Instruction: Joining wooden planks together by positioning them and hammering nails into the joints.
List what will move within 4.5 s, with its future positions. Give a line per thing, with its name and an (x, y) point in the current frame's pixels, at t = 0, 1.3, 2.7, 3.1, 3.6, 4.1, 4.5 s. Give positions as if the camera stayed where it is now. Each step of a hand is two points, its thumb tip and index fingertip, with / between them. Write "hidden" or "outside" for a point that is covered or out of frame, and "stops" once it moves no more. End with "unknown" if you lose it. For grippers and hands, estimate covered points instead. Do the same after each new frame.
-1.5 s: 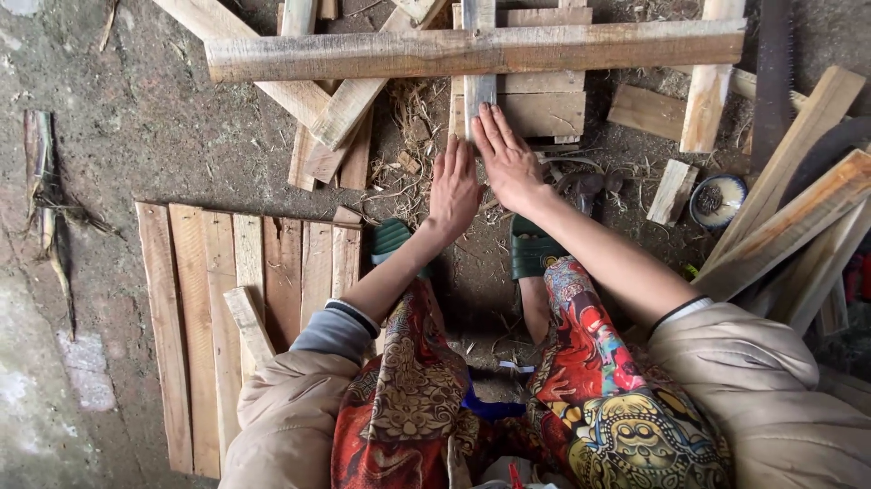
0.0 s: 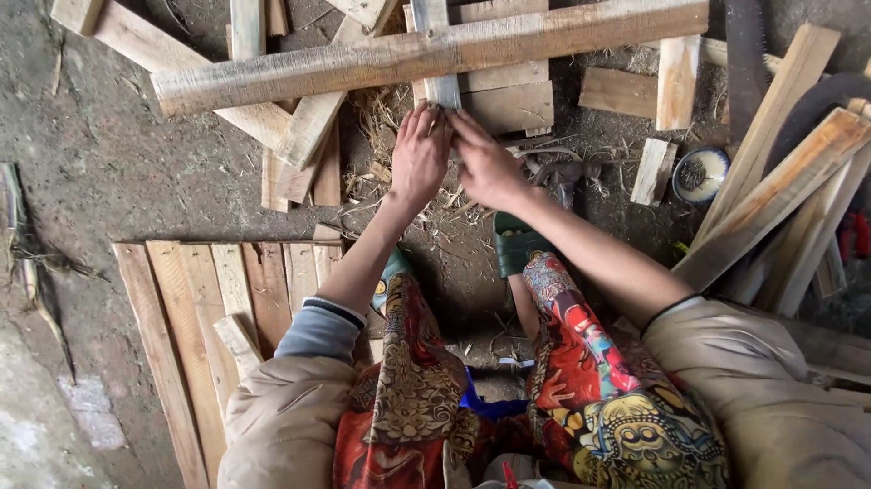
claw hammer with dark handle: (566, 198) (508, 109) (463, 74) (462, 72) (477, 65) (541, 116) (577, 207)
wooden frame of crossed planks: (438, 54) (428, 67) (415, 64) (421, 60) (423, 65) (423, 60) (432, 65)
left hand: (450, 131)/(445, 111) (454, 133)/(412, 68) (463, 127)/(406, 65) (461, 125)/(408, 64) (463, 128)/(411, 67) (462, 122)/(414, 64) (464, 123)/(419, 66)
right hand: (472, 165)/(453, 147) (503, 135)/(503, 124) (459, 86)/(463, 85) (454, 93)/(460, 93) (461, 86)/(465, 84) (529, 154)/(540, 147) (571, 233)/(584, 211)

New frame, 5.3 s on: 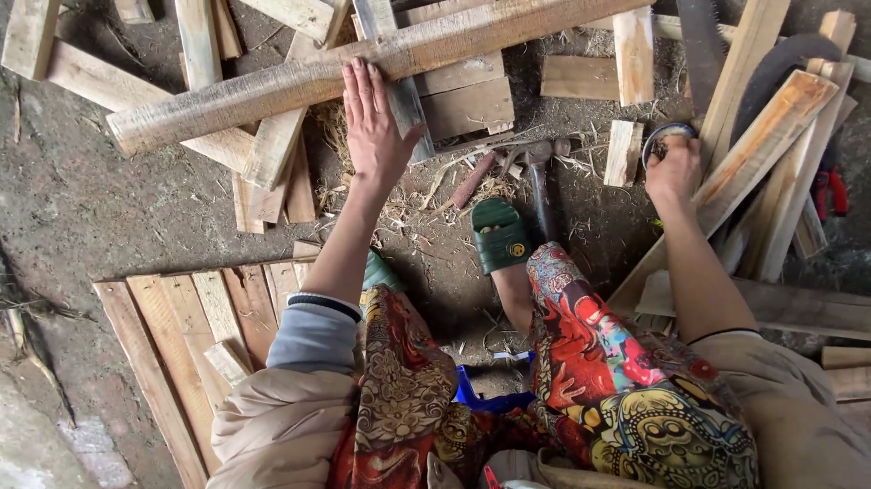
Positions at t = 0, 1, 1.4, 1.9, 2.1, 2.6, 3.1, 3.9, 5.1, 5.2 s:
small metal nail: hidden (625, 117) (466, 96) (413, 68) (418, 61) (400, 54) (394, 55) hidden hidden hidden
left hand: (428, 120)/(369, 62) (428, 118)/(371, 61) (431, 118)/(372, 61) (415, 117)/(376, 67) (386, 95)/(371, 59) (378, 65)/(369, 58) (377, 70)/(363, 62) (380, 72)/(370, 64) (404, 107)/(379, 92) (423, 125)/(391, 119)
right hand: (663, 157)/(666, 144) (633, 117)/(630, 109) (473, 97)/(464, 95) (422, 66)/(409, 55) (420, 59)/(412, 62) (411, 47)/(404, 52) (413, 54)/(395, 42) (415, 52)/(397, 25) (681, 44)/(667, 32) (679, 38)/(669, 32)

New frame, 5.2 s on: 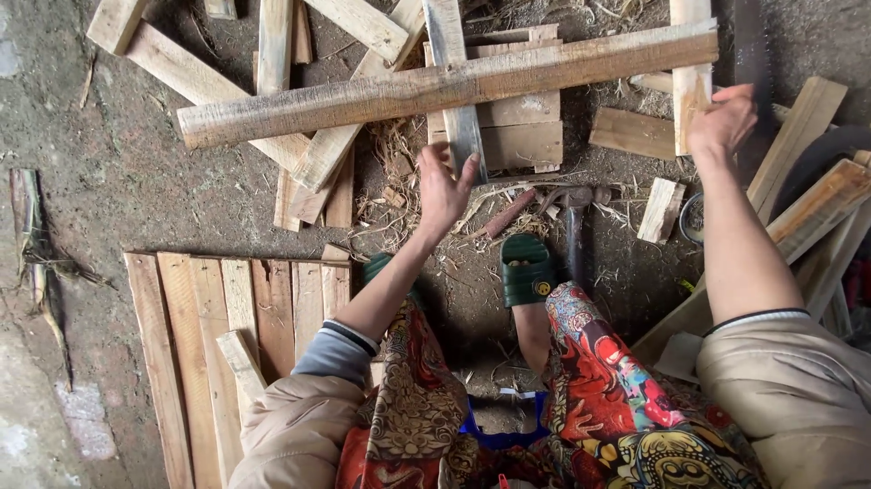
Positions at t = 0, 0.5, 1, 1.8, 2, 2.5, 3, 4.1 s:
wooden frame of crossed planks: (455, 86) (447, 87) (462, 104) (464, 97) (461, 97) (466, 100) stops
small metal nail: hidden hidden hidden hidden hidden (480, 106) (478, 104) (497, 162)
left hand: (472, 153)/(442, 143) (447, 135)/(463, 155) (449, 156)/(461, 160) (459, 153)/(438, 169) (464, 169)/(432, 164) (466, 183)/(437, 143) (455, 149)/(451, 138) (484, 170)/(485, 167)
right hand: (724, 109)/(714, 102) (746, 107)/(750, 92) (755, 190)/(768, 175) (695, 217)/(701, 202) (691, 192)/(704, 173) (486, 105)/(478, 102) (481, 104)/(468, 92) (505, 167)/(501, 159)

